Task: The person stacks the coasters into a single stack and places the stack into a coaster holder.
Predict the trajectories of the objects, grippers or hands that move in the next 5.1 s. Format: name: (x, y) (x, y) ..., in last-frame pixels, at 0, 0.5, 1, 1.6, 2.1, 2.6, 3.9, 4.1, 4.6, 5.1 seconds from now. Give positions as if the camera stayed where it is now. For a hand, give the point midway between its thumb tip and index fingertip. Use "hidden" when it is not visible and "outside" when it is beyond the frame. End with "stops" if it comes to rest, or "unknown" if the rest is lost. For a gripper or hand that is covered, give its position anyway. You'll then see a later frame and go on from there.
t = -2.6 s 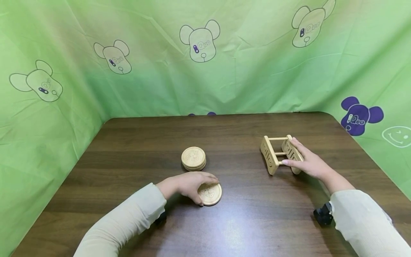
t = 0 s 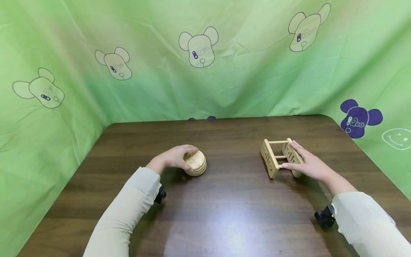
round wooden coaster: (195, 159) (194, 159) (194, 159) (194, 159) (194, 159) (194, 159) (192, 159) (191, 159) (193, 158) (203, 153)
stack of round wooden coasters: (195, 165) (195, 165) (195, 165) (195, 165) (195, 165) (195, 165) (195, 161) (195, 161) (198, 158) (208, 154)
left hand: (206, 159) (206, 155) (204, 154) (203, 155) (203, 156) (203, 156) (200, 156) (200, 156) (202, 154) (212, 149)
right hand: (298, 152) (298, 151) (286, 148) (253, 152) (230, 160) (217, 163) (212, 162) (211, 161) (214, 158) (223, 152)

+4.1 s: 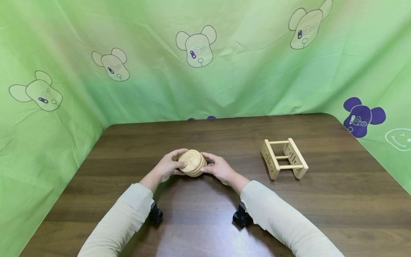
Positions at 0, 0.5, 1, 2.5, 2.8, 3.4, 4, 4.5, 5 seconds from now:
round wooden coaster: (190, 161) (192, 159) (202, 154) (243, 143) (253, 142) (272, 143) (280, 145) (283, 146) (282, 151)
stack of round wooden coasters: (193, 163) (196, 160) (206, 156) (249, 143) (260, 143) (278, 144) (286, 145) (289, 147) (288, 151)
left hand: (199, 157) (201, 155) (211, 150) (252, 139) (263, 138) (281, 138) (289, 140) (293, 139) (293, 144)
right hand: (211, 162) (213, 159) (222, 153) (265, 141) (277, 140) (296, 140) (303, 142) (306, 144) (302, 148)

